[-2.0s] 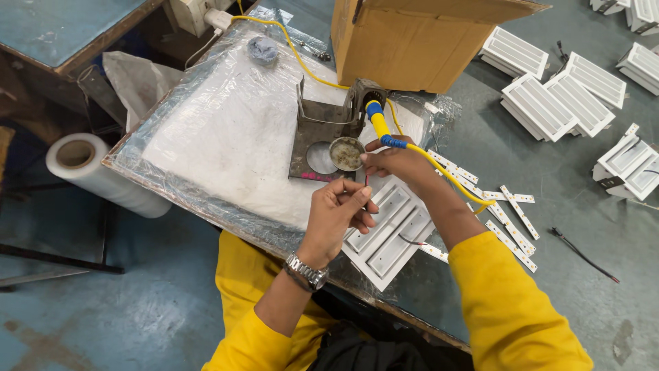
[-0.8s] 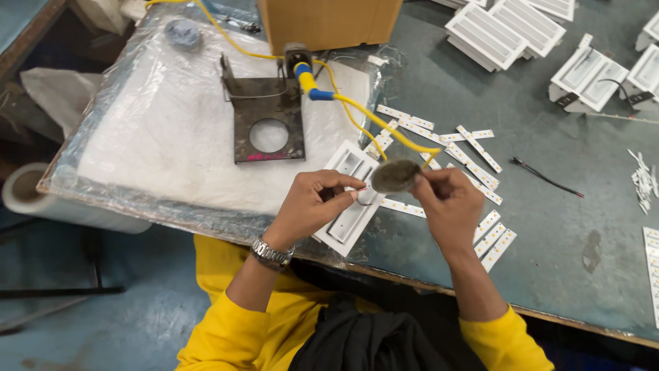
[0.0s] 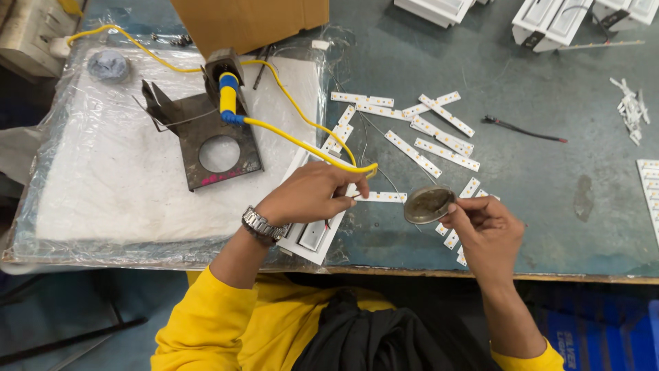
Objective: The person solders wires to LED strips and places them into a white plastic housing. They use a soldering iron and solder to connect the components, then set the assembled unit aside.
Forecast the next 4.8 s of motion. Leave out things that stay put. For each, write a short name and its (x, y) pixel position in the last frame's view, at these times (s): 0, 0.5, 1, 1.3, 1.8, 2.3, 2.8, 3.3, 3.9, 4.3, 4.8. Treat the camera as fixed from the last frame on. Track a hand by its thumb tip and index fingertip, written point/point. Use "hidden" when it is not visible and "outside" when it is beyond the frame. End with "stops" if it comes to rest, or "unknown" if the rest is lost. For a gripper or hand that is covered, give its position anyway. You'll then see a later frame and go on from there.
round metal flux tin: (428, 204) (394, 208) (370, 215) (368, 215) (364, 215) (369, 209) (369, 210) (372, 210) (435, 140) (318, 90) (267, 125)
white plastic housing with wires: (317, 206) (309, 198) (308, 194) (307, 193) (307, 193) (305, 193) (307, 193) (306, 192) (307, 200) (308, 196) (309, 194)
left hand: (352, 203)/(361, 190) (342, 209)/(338, 210) (343, 208)/(332, 212) (341, 207)/(333, 211) (341, 206)/(332, 210) (342, 207)/(332, 212) (343, 205)/(335, 210) (345, 206)/(335, 210) (343, 209)/(336, 212) (341, 201)/(339, 196) (338, 187)/(344, 190)
right hand: (453, 205)/(456, 202) (419, 209)/(422, 202) (391, 211)/(394, 202) (388, 212)/(390, 202) (384, 211)/(387, 202) (390, 207)/(394, 199) (389, 209)/(393, 199) (392, 209)/(396, 199) (461, 134)/(461, 133) (335, 78)/(335, 79) (276, 106)/(277, 108)

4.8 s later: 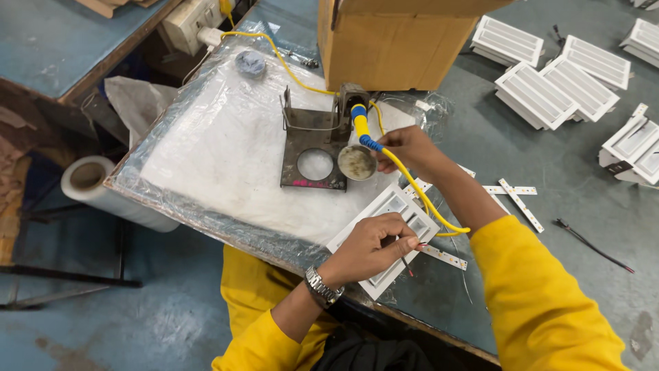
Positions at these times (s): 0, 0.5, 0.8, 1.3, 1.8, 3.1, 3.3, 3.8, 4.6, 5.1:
round metal flux tin: (357, 162) (334, 175) stops
white plastic housing with wires: (383, 239) (389, 245) (388, 247) (368, 261) (333, 262) (343, 283) (344, 279) (357, 281) stops
white LED strip: (443, 256) (443, 256) (443, 256) (443, 256) (443, 256) (433, 265) (435, 273) (438, 287) (479, 288) (436, 303)
left hand: (414, 243)/(416, 248) (400, 228)/(406, 226) (378, 233)/(386, 225) (322, 244)/(326, 242) (351, 313)/(355, 303) (403, 319)/(404, 314) (406, 313)/(411, 305) (418, 321)/(419, 317) (414, 325)/(414, 320) (408, 333)/(403, 331)
right hand: (372, 149)/(370, 151) (370, 149)/(364, 147) (509, 185)/(502, 178) (380, 304)/(405, 261) (376, 249)/(372, 212) (449, 284)/(452, 255) (448, 286)/(455, 256) (456, 290)/(471, 253) (491, 309)/(501, 276) (450, 329)/(451, 308)

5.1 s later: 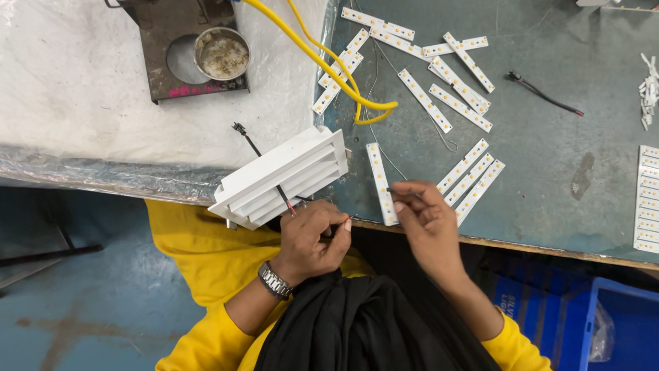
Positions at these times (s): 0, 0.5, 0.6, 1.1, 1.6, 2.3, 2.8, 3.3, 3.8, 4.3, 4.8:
white plastic housing with wires: (280, 177) (283, 177) (286, 176) (289, 174) (290, 176) (288, 178) (287, 182) (282, 178) (270, 123) (300, 119) (301, 119)
white LED strip: (382, 183) (360, 189) (360, 190) (362, 203) (379, 205) hidden hidden hidden hidden hidden hidden
left hand: (347, 220)/(341, 220) (350, 224)/(344, 224) (349, 224)/(345, 220) (353, 219)/(350, 213) (352, 219)/(350, 215) (353, 209)/(347, 208) (350, 218)/(346, 214) (346, 217)/(343, 214) (308, 162)/(305, 159) (357, 197)/(348, 147) (382, 176)/(379, 123)
right hand: (395, 205)/(394, 184) (385, 183)/(363, 161) (382, 177)/(360, 158) (373, 208)/(368, 196) (391, 194)/(387, 178) (340, 103)/(327, 72) unknown

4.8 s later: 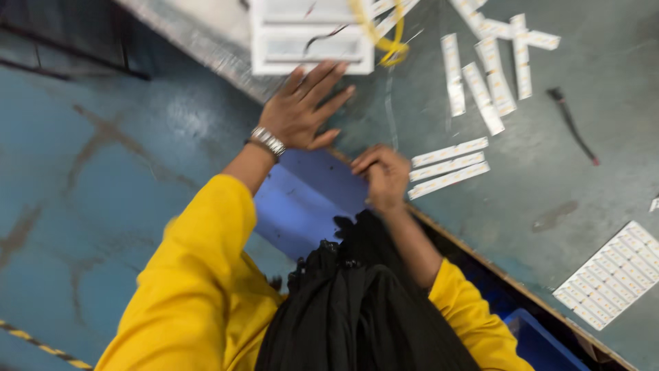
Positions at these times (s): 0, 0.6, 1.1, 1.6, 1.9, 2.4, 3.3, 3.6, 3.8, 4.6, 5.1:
white plastic housing with wires: (312, 31) (312, 31) (312, 31) (312, 31) (312, 31) (312, 31) (312, 31) (312, 31) (312, 31) (312, 31) (269, 57)
white LED strip: hidden hidden (298, 160) (304, 158) (303, 156) (300, 198) (322, 217) (386, 174) (400, 137) (346, 162) (315, 127)
left hand: (344, 129)/(359, 81) outside/(233, 353) (254, 325)/(264, 319) (244, 252)/(249, 247) (261, 261)/(266, 257) (266, 296)/(279, 291) (283, 284)/(304, 269) (308, 237)/(314, 229) (312, 201)/(320, 193) (251, 108)/(255, 97) (287, 96)/(290, 80)
right hand: (373, 166)/(361, 167) (256, 256)/(252, 266) (303, 181)/(301, 182) (307, 154)/(306, 154) (304, 152)/(303, 152) (293, 198)/(294, 197) (347, 244)/(352, 228) (419, 199)/(419, 184) (432, 165)/(433, 150) (376, 173)/(377, 166) (343, 129)/(346, 121)

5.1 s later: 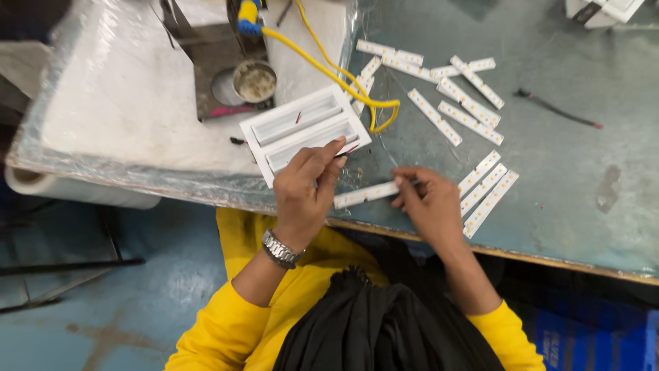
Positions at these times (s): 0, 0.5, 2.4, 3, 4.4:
white plastic housing with wires: (305, 134) (308, 155) (343, 154) (341, 150) (310, 154)
white LED strip: (368, 194) (377, 187) (386, 177) stops
yellow and blue soldering iron: (248, 13) (248, 13) hidden hidden (613, 181)
left hand: (340, 162)/(340, 141) (351, 207)/(362, 192) (380, 209)/(377, 206) (378, 206)/(376, 203) (355, 212)/(355, 209)
right hand: (398, 182)/(394, 174) (472, 167)/(473, 158) unknown

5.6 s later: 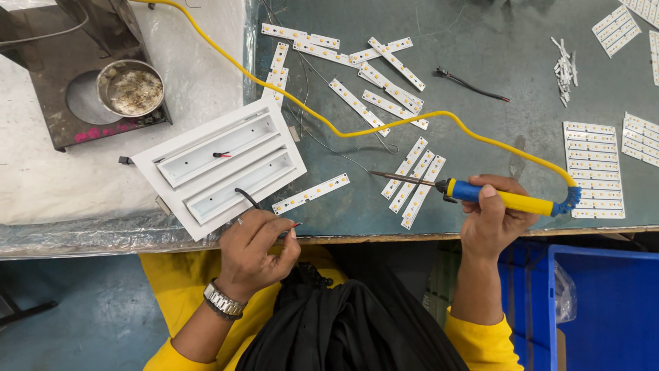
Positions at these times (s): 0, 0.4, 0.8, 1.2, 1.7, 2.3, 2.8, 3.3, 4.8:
white plastic housing with wires: (220, 168) (227, 159) (224, 154) (219, 162) (224, 168) (228, 164) (231, 155) (235, 156) (226, 158)
yellow and blue soldering iron: (484, 195) (505, 189) (496, 190) (490, 192) (495, 191) (501, 197) (491, 199) (464, 197) (428, 223)
left hand: (289, 230)/(288, 224) (294, 226)/(290, 220) (293, 215)/(290, 210) (299, 215)/(296, 212) (304, 214)/(302, 206) (305, 212)/(304, 203) (306, 202)/(308, 189) (308, 203)/(307, 192) (302, 206)/(302, 196)
right hand: (490, 189)/(479, 184) (518, 183)/(509, 180) (506, 183)/(494, 186) (494, 184)/(483, 182) (500, 183)/(490, 182) (512, 190)/(515, 191) (495, 196)/(485, 195) (468, 190)/(459, 190) (421, 220)/(413, 208)

